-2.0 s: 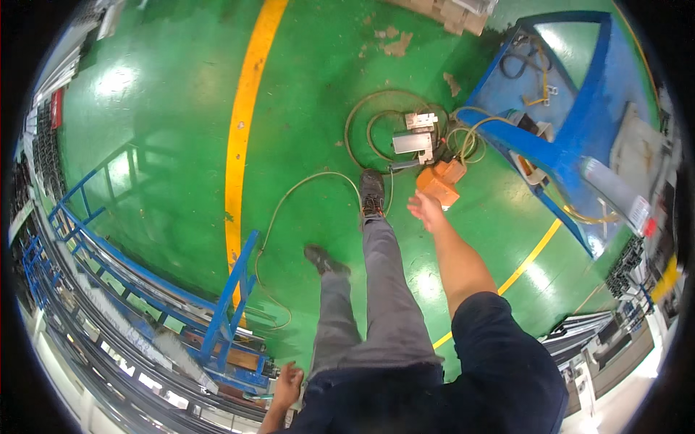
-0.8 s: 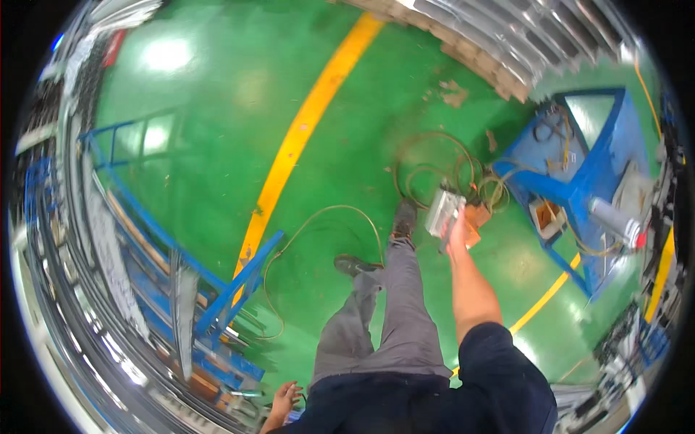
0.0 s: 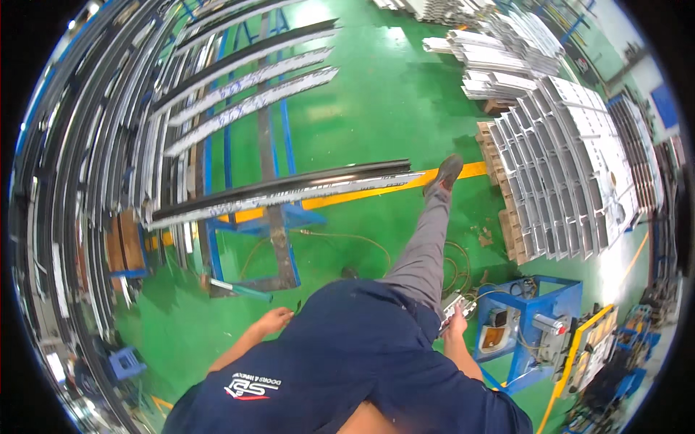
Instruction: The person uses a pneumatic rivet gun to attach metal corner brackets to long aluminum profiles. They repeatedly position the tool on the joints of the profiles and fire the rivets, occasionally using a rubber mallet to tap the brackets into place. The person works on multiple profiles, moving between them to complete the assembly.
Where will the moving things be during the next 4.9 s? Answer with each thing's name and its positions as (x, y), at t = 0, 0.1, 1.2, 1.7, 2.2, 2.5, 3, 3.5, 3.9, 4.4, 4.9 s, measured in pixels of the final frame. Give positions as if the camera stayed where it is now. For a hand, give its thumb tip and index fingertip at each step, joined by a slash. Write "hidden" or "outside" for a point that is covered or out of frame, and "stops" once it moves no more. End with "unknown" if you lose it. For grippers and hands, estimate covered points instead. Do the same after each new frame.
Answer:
silver pneumatic rivet gun: (454, 307) (453, 307) (524, 157) (446, 144) (467, 115) (472, 115) (479, 115) (486, 115) (493, 141) (501, 181) (478, 165)
black aluminum profile with white film: (285, 191) (285, 191) (305, 178) (292, 194) (265, 198) stops
left hand: (291, 316)/(291, 316) (296, 325)/(296, 325) (433, 184)/(426, 152) (358, 204)/(336, 170) (387, 79)/(378, 33) (457, 103)/(441, 66) (418, 286)/(399, 291) (508, 131)/(489, 119) (470, 183)/(456, 173) (461, 340)/(455, 342) (373, 276)/(364, 262)
right hand: (458, 303)/(454, 313) (456, 306)/(454, 313) (545, 181)/(544, 177) (454, 141)/(456, 143) (457, 116)/(461, 121) (452, 109)/(455, 113) (465, 155)/(463, 161) (499, 105)/(502, 107) (507, 166)/(508, 165) (505, 189)/(506, 190) (493, 170)/(497, 171)

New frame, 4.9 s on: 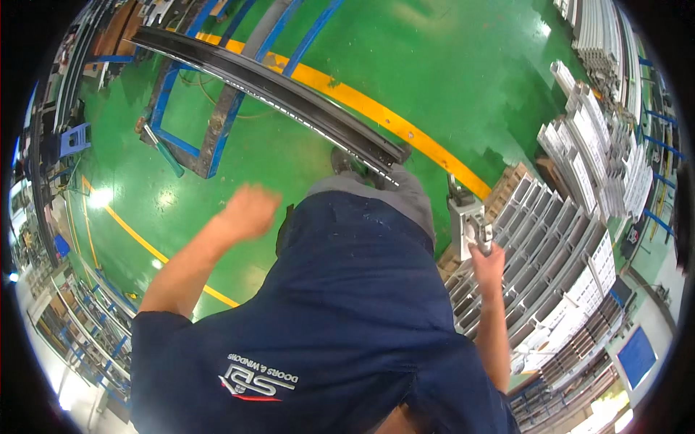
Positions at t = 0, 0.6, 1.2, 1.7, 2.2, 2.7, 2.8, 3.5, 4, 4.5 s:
silver pneumatic rivet gun: (468, 222) (463, 195) (472, 162) (458, 132) (430, 89) (398, 76) (399, 76) (390, 73) (385, 78) (369, 72)
black aluminum profile with white film: (271, 90) (274, 68) (277, 68) (218, 45) (219, 42) (217, 41) (217, 41) (215, 38) (217, 35) (222, 34)
left hand: (272, 228)/(275, 208) (330, 109)/(338, 74) (325, 110)/(321, 67) (262, 73)/(262, 34) (236, 62)/(239, 29) unknown
right hand: (472, 245)/(475, 247) (478, 222)/(481, 219) (497, 182)/(496, 178) (486, 158)/(485, 155) (459, 107)/(462, 105) (431, 86)/(436, 86) (432, 88)/(436, 87) (411, 81)/(419, 80) (412, 95)/(420, 84) (396, 86)/(409, 75)

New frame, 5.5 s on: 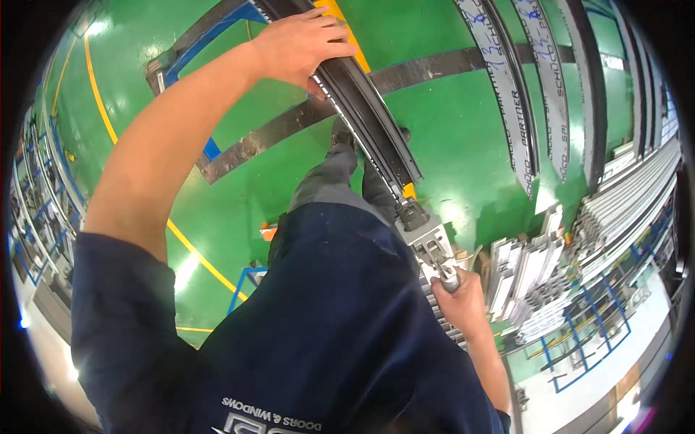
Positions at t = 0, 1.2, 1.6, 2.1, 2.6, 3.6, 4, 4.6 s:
silver pneumatic rivet gun: (428, 242) (498, 305) (495, 307) (499, 303) (464, 266) (432, 269) (430, 268) (428, 263)
black aluminum profile with white film: (315, 43) (382, 291) (382, 291) (382, 291) (368, 158) (362, 85) (367, 87) (364, 82)
left hand: (314, 90)/(353, 53) (465, 257)/(481, 233) (502, 282)/(498, 263) (505, 268)/(496, 252) (331, 143)/(377, 92) (316, 104)/(366, 75) (319, 109)/(368, 76) (315, 110)/(366, 75)
right hand: (434, 285)/(437, 276) (492, 346)/(490, 338) (495, 337)/(493, 331) (497, 334)/(495, 326) (463, 295)/(467, 293) (436, 303)/(440, 299) (432, 306)/(438, 296) (430, 301)/(437, 294)

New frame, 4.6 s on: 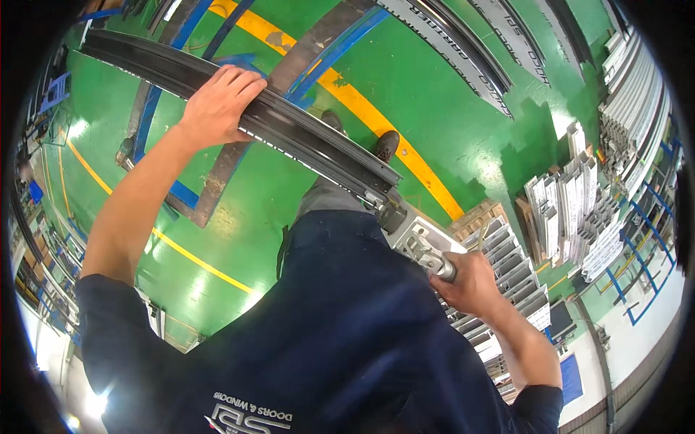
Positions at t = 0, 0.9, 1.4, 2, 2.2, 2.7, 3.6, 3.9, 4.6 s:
silver pneumatic rivet gun: (418, 238) (425, 235) (407, 250) (398, 253) (399, 248) (400, 256) (400, 255) (397, 262) (384, 272)
black aluminum profile with white film: (239, 98) (181, 144) (228, 296) (228, 304) (225, 303) (223, 289) (231, 283) (240, 292) (230, 257)
left hand: (247, 134)/(266, 82) (316, 164)/(350, 146) (270, 203)/(302, 188) (263, 214)/(291, 197) (263, 214)/(289, 194) (253, 209)/(279, 189) (229, 206)/(254, 186) (237, 217)/(261, 197) (211, 196)/(235, 181)
right hand: (431, 280)/(441, 269) (449, 254)/(453, 232) (440, 251)/(440, 235) (426, 252)/(426, 233) (427, 248)/(425, 230) (430, 256)/(426, 234) (427, 257)/(417, 240) (425, 261)/(416, 243) (415, 272)/(410, 248)

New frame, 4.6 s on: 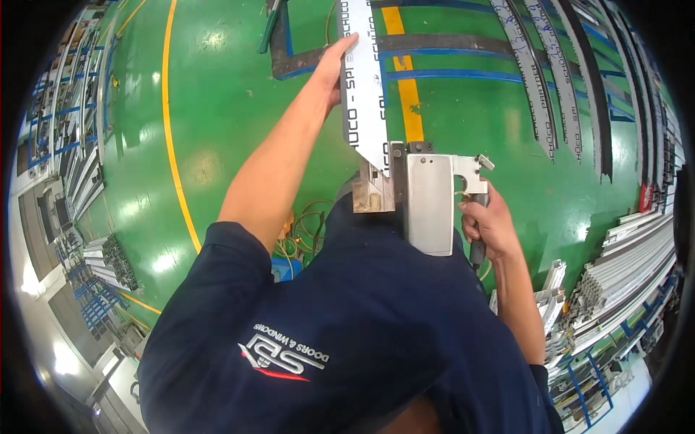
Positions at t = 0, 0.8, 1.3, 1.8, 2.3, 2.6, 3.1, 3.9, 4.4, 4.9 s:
silver pneumatic rivet gun: (428, 200) (427, 208) (435, 202) (426, 204) (430, 200) (428, 192) (435, 185) (427, 181) (422, 180) (430, 190)
black aluminum profile with white film: (362, 56) (360, 59) (367, 58) (364, 55) (362, 54) (360, 48) (362, 40) (361, 40) (351, 43) (361, 36)
left hand: (354, 40)/(374, 52) (361, 46)/(380, 58) (360, 45)/(378, 56) (352, 45)/(373, 56) (357, 42)/(372, 54) (354, 45)/(372, 60) (361, 49)/(379, 63) (362, 186)/(349, 204) (349, 32)/(365, 44) (361, 26)/(377, 41)
right hand: (463, 206)/(463, 188) (461, 214)/(459, 197) (467, 224)/(465, 196) (463, 213)/(463, 193) (455, 205)/(451, 187) (458, 195)/(457, 185) (461, 201)/(462, 190) (452, 201)/(453, 187) (449, 202)/(456, 191) (464, 211)/(460, 195)

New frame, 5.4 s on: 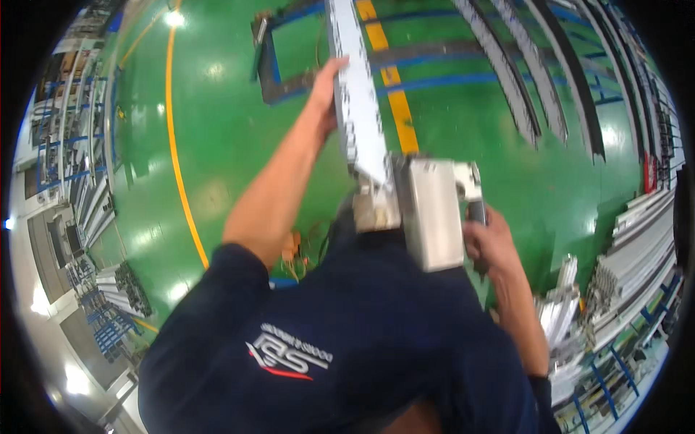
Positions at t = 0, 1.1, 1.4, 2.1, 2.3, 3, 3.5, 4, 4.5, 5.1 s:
silver pneumatic rivet gun: (432, 210) (409, 202) (403, 200) (433, 183) (447, 167) (438, 130) (422, 142) (426, 139) (433, 151) (417, 155)
black aluminum profile with white film: (353, 74) (335, 71) (326, 69) (359, 57) (377, 40) (358, 16) (352, 12) (356, 12) (358, 12) (362, 17)
left hand: (345, 62)/(365, 72) (327, 64)/(347, 73) (320, 61)/(337, 68) (355, 73)/(380, 81) (383, 89)/(386, 87) (348, 32)/(370, 10) (342, 30)/(369, 10) (342, 28)/(370, 7) (349, 33)/(377, 13) (347, 30)/(379, 14)
right hand: (466, 224)/(470, 214) (448, 187)/(445, 205) (444, 185)/(440, 201) (461, 187)/(465, 180) (457, 189)/(469, 181) (447, 159)/(458, 156) (423, 166)/(436, 167) (424, 159)/(434, 161) (446, 181)/(454, 181) (425, 188)/(431, 181)

